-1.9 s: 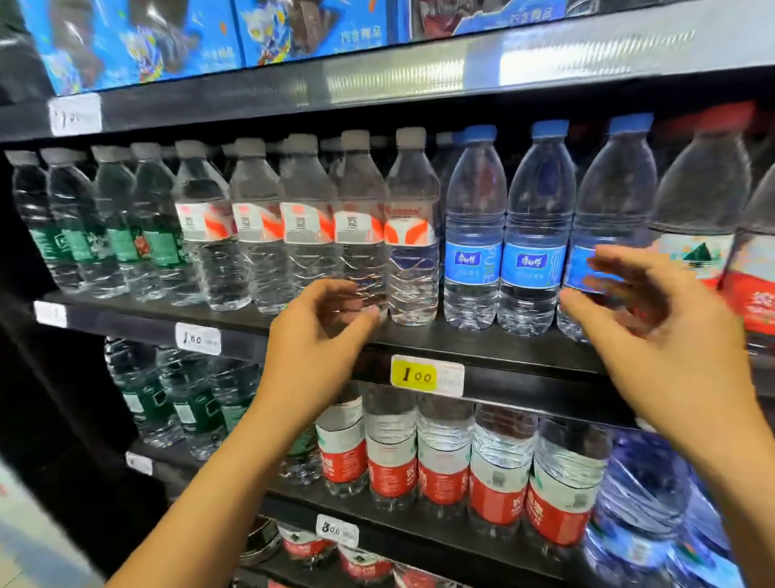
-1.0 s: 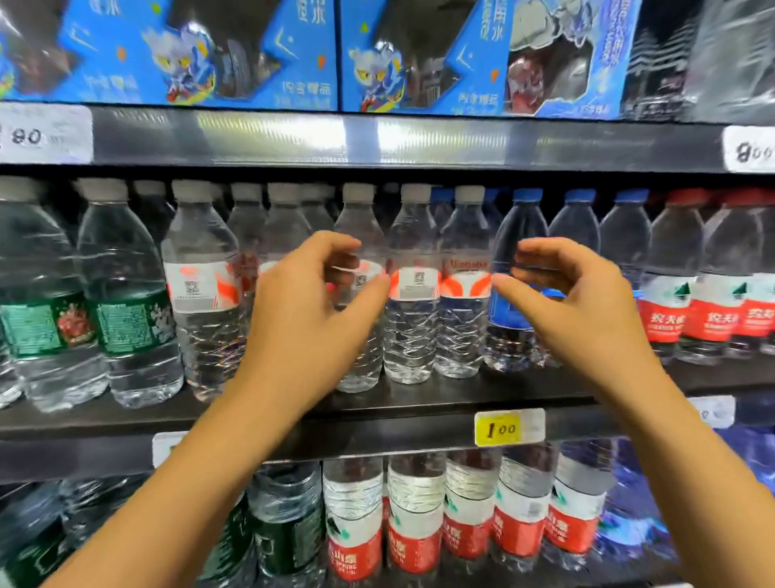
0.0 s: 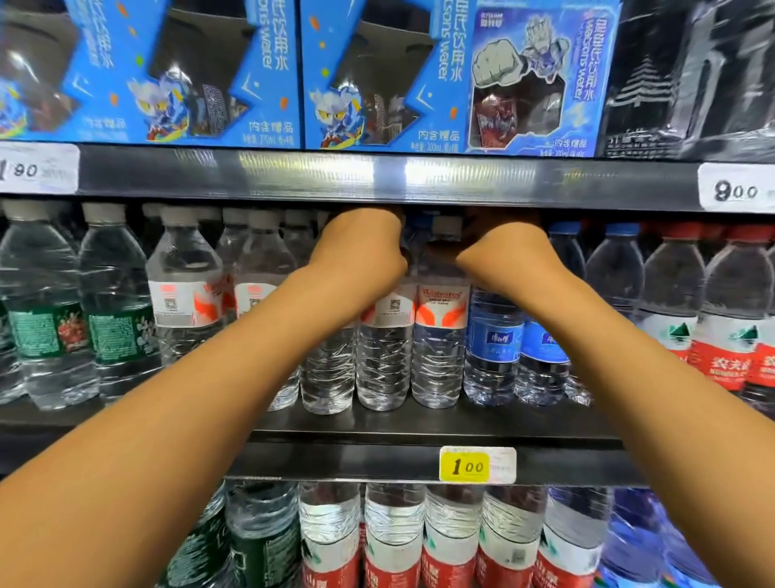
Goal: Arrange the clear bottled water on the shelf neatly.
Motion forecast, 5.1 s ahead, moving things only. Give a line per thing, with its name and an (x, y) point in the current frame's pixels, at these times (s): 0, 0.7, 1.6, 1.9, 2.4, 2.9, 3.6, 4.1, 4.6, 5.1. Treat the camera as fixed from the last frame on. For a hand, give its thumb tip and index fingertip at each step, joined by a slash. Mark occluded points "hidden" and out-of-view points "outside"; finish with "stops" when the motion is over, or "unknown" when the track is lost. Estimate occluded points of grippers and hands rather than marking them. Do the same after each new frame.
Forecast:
left hand: (384, 250)/(378, 257) (406, 245)/(378, 263) (389, 238)/(364, 255) (387, 239)/(361, 259) (387, 237)/(360, 255) (380, 238)/(362, 255) (384, 237)/(363, 258) (383, 239)/(363, 257) (384, 237)/(364, 255) (384, 241)/(342, 262)
right hand: (439, 243)/(463, 257) (452, 250)/(464, 259) (445, 241)/(469, 265) (449, 249)/(473, 276) (452, 245)/(480, 274) (436, 250)/(466, 253) (425, 247)/(458, 263) (429, 242)/(445, 242) (429, 240)/(446, 242) (458, 241)/(491, 268)

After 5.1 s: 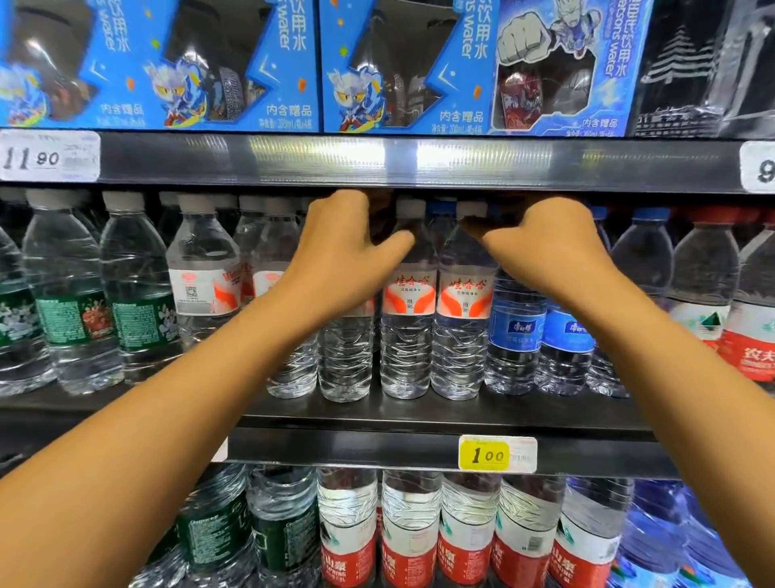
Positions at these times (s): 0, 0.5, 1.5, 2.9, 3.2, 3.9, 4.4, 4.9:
clear water bottle with red and white label: (464, 303) (447, 309) stops
clear water bottle with red and white label: (346, 321) (346, 321) (343, 302) (348, 303) stops
clear water bottle with red and white label: (283, 293) (283, 293) (284, 301) (287, 302) (288, 300) (297, 300) stops
left hand: (404, 228)/(362, 249) (251, 223)/(231, 228) (272, 234)/(240, 245) (295, 226)/(248, 239) (292, 231)/(260, 245) (302, 231)/(272, 240) (290, 239)/(266, 248) (313, 259)/(258, 265)
right hand: (480, 227)/(514, 255) (344, 236)/(391, 227) (358, 232)/(375, 246) (353, 230)/(375, 247) (353, 231)/(374, 249) (360, 229)/(376, 244) (362, 227)/(376, 245) (325, 287)/(369, 259)

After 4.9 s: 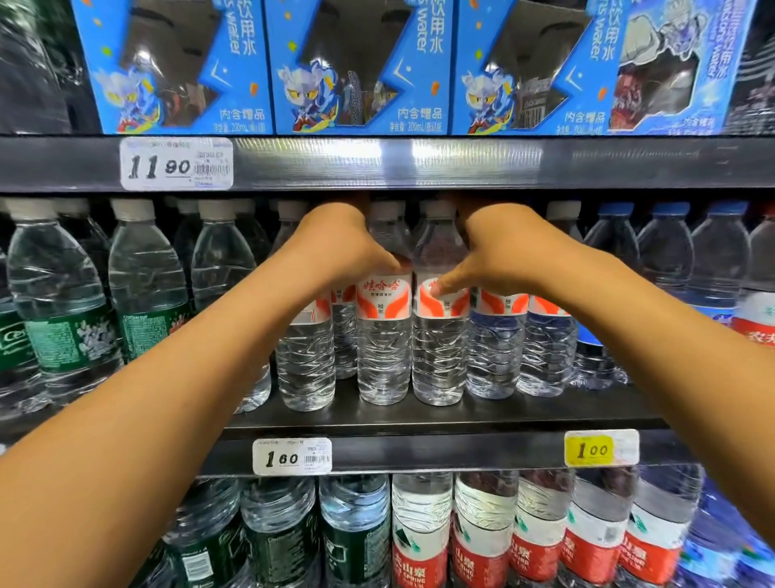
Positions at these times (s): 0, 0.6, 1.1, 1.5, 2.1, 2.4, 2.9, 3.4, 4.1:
clear water bottle with red and white label: (441, 306) (440, 304) (440, 303) (438, 303) (438, 302) (437, 302) (402, 330) stops
water bottle with green label: (226, 289) (226, 289) (226, 289) (226, 289) (226, 289) (226, 289) (226, 289) (226, 289) (221, 309)
left hand: (413, 265)/(362, 273) (386, 257)/(360, 270) (375, 224)/(362, 246) (378, 220)/(352, 250) (356, 232)/(346, 246) (355, 231)/(326, 243) (201, 229)/(203, 226) (214, 240)/(171, 256) (232, 254)/(181, 255)
right hand: (428, 292)/(485, 262) (467, 236)/(490, 253) (471, 233)/(477, 254) (443, 227)/(459, 246) (452, 230)/(479, 255) (449, 225)/(487, 252) (361, 261)/(375, 231) (256, 239)/(311, 257) (257, 267)/(320, 259)

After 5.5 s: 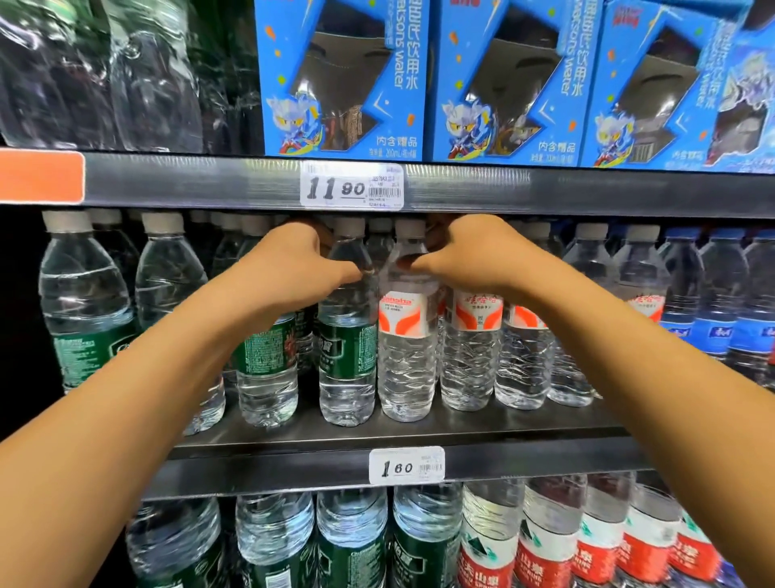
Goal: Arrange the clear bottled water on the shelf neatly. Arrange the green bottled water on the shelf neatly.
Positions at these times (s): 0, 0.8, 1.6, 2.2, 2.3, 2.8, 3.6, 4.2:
clear water bottle with red and white label: (408, 320) (411, 324) (412, 321) (411, 322) (413, 321) (412, 322) (409, 324) (286, 359)
water bottle with green label: (348, 323) (347, 323) (347, 320) (346, 321) (347, 320) (346, 322) (344, 321) (315, 330)
left hand: (361, 263)/(313, 272) (367, 267)/(314, 279) (365, 266)/(323, 277) (358, 273)/(309, 280) (359, 273)/(312, 280) (361, 271)/(316, 278) (352, 268)/(308, 280) (130, 267)/(107, 248)
right hand: (394, 258)/(436, 271) (387, 259)/(448, 277) (382, 252)/(429, 268) (403, 244)/(459, 271) (412, 237)/(447, 262) (399, 261)/(454, 272) (406, 255)/(463, 266) (241, 284)/(274, 262)

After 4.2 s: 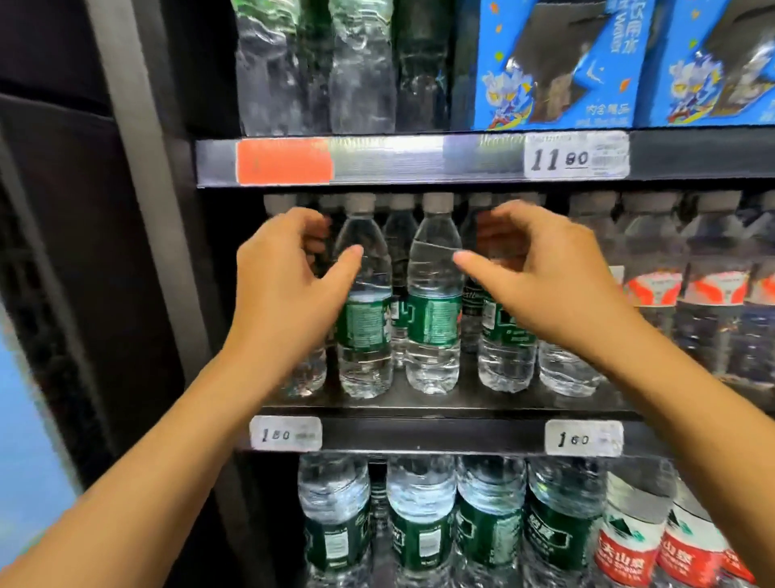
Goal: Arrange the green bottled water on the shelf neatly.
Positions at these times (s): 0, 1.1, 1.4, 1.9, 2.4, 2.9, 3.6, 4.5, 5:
water bottle with green label: (434, 295) (436, 294) (444, 293) (446, 293) (446, 291) (445, 290) (441, 289) (431, 322) (431, 322)
water bottle with green label: (363, 297) (368, 295) (373, 294) (378, 294) (379, 293) (376, 293) (370, 292) stops
water bottle with green label: (300, 358) (300, 358) (300, 358) (300, 358) (300, 358) (300, 358) (300, 358) (300, 358) (286, 293)
left hand: (360, 241)/(333, 225) (400, 249)/(347, 255) (391, 250)/(344, 247) (394, 244)/(345, 242) (406, 243)/(360, 247) (391, 245)/(352, 250) (389, 242)/(331, 248) (297, 259)/(279, 266) (330, 259)/(286, 261)
right hand: (456, 256)/(476, 235) (403, 255)/(471, 257) (421, 250)/(487, 253) (423, 243)/(479, 250) (421, 238)/(492, 246) (426, 242)/(493, 245) (424, 237)/(490, 247) (403, 247)/(434, 217) (359, 256)/(405, 244)

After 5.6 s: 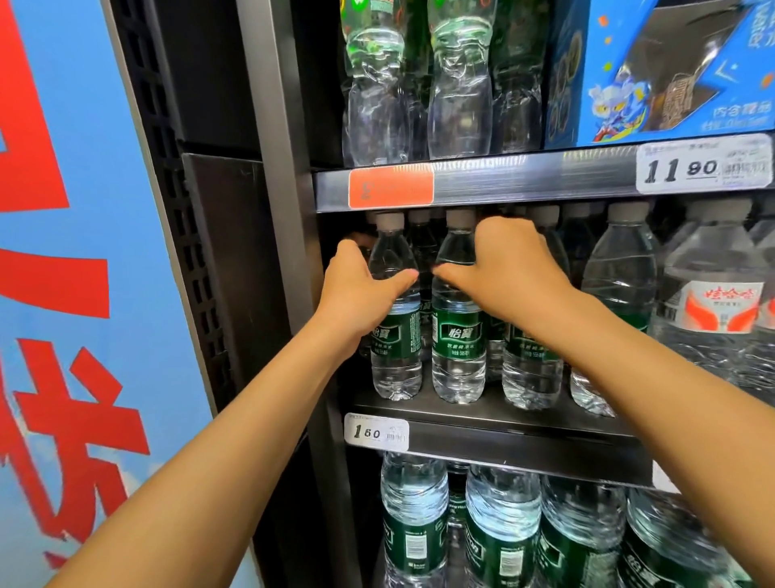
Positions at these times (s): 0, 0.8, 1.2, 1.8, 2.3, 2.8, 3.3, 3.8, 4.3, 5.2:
water bottle with green label: (533, 333) (533, 333) (533, 333) (533, 333) (567, 311) (544, 309) (536, 309) (529, 304) stops
left hand: (416, 264)/(377, 261) (401, 264)/(380, 270) (409, 265)/(383, 265) (563, 256)/(536, 267) (564, 268)/(529, 275) (554, 267)/(525, 273) (558, 268)/(530, 279) (568, 301)/(532, 255) (427, 519)/(413, 489) (440, 462)/(410, 487)
right hand: (433, 263)/(478, 268) (434, 261)/(479, 267) (487, 247)/(533, 260) (615, 263)/(687, 268) (609, 267)/(650, 277) (613, 260)/(654, 275) (610, 263)/(657, 273) (636, 285)/(669, 255) (608, 544)/(628, 511) (482, 477)/(527, 519)

